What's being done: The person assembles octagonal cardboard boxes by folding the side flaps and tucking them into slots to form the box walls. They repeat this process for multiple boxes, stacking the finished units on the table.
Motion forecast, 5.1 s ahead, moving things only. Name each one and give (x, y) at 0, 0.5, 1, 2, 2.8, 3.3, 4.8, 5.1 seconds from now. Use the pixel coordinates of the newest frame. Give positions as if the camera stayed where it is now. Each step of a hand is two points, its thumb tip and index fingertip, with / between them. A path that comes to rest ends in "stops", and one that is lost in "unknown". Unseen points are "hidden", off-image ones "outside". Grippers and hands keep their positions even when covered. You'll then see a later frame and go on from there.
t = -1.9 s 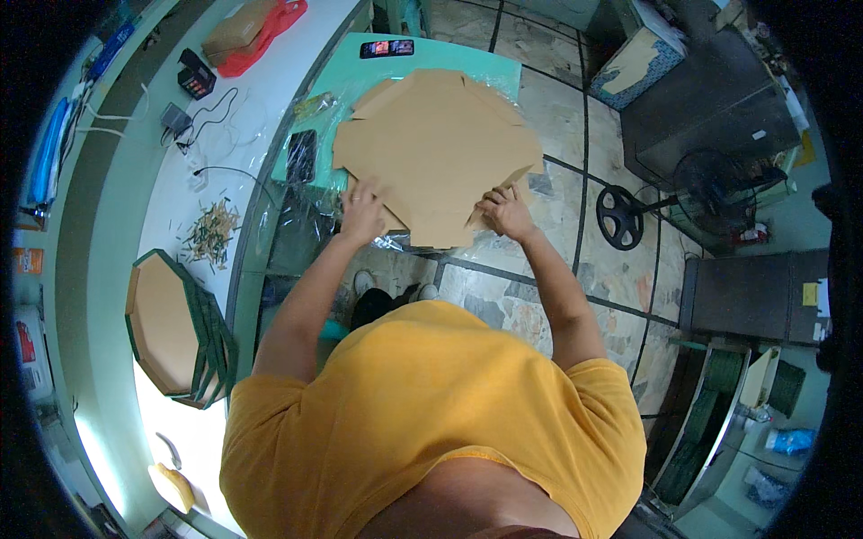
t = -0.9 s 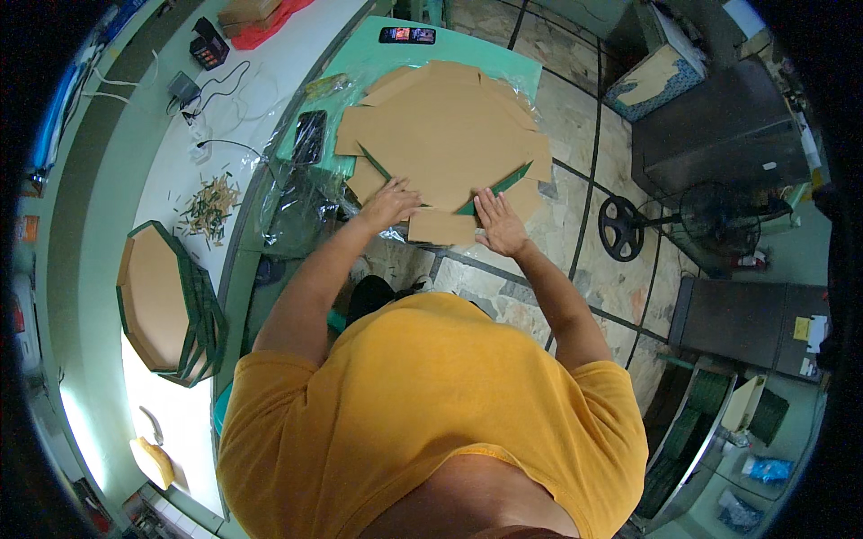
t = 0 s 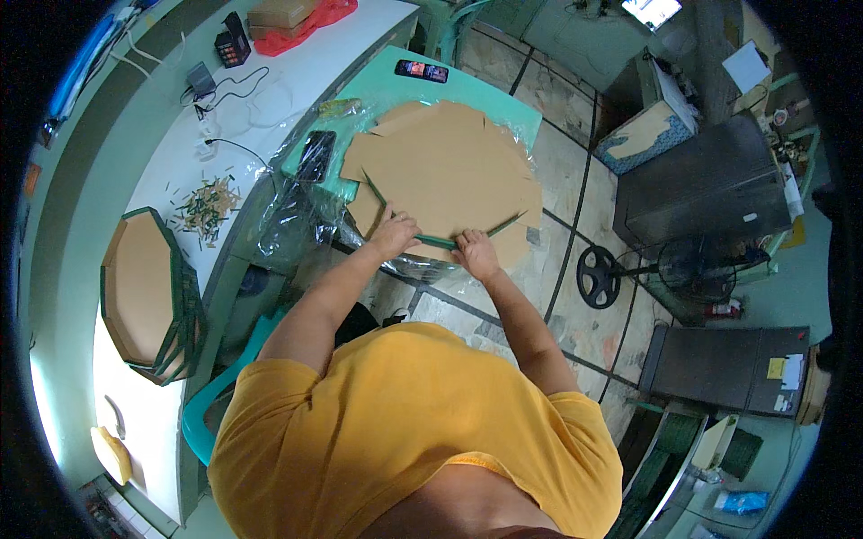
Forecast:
octagonal brown cardboard box with green outside: (440, 172) (433, 152) (450, 118) (450, 174) (450, 187) (449, 185) (415, 169) (408, 183)
left hand: (416, 244)/(418, 234) (402, 238)/(398, 239) (353, 190)/(351, 179) (245, 180)/(240, 181) (399, 243)/(400, 236) (400, 249)/(405, 233) (388, 242)/(385, 247) (346, 253)/(345, 243)
right hand: (452, 253)/(458, 242) (434, 259)/(430, 248) (552, 187)/(559, 173) (483, 233)/(483, 234) (466, 242)/(465, 235) (457, 277)/(461, 238) (406, 266)/(406, 257) (482, 223)/(507, 203)

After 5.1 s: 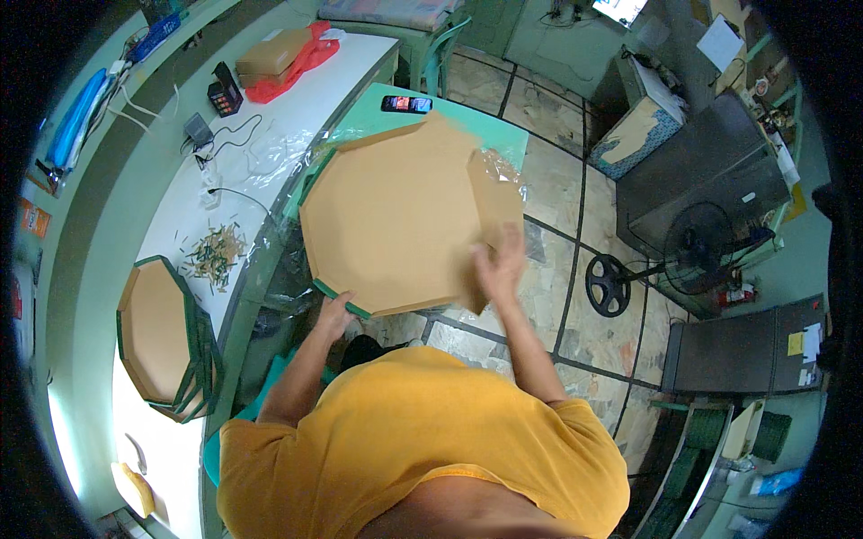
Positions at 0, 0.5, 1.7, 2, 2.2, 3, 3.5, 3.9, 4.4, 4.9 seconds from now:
octagonal brown cardboard box with green outside: (402, 218) (456, 193) (475, 208) (449, 220) (446, 221) (439, 214) (440, 205) (442, 207) (444, 192) (435, 142)
left hand: (351, 290)/(350, 280) (367, 236)/(364, 230) (377, 229)/(375, 224) (396, 249)/(393, 227) (405, 283)/(415, 269) (406, 276)/(410, 265) (410, 258)/(405, 254) (413, 274)/(415, 260) (413, 245)/(402, 235) (368, 221)/(365, 212)
right hand: (476, 248)/(498, 226) (531, 250)/(528, 244) (510, 259)/(507, 256) (505, 284)/(510, 277) (492, 280)/(490, 268) (469, 297)/(468, 257) (458, 257)/(469, 257) (449, 280)/(454, 267) (450, 255)/(455, 248) (466, 235)/(483, 203)

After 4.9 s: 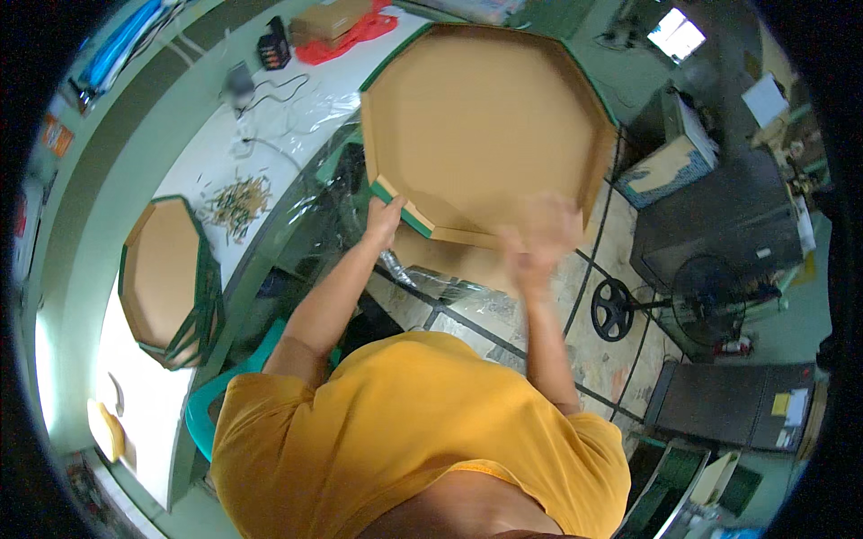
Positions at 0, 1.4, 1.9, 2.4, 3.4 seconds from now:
octagonal brown cardboard box with green outside: (485, 135) (475, 170) (499, 182) (480, 214) (480, 209)
left hand: (405, 198)/(402, 189) (357, 164)/(352, 165) (403, 177)/(392, 175) (424, 256)/(434, 243) (435, 268)/(443, 256)
right hand: (506, 231)/(529, 203) (537, 232)/(532, 228) (555, 251)/(554, 247) (515, 274)/(522, 272) (484, 306)/(493, 269)

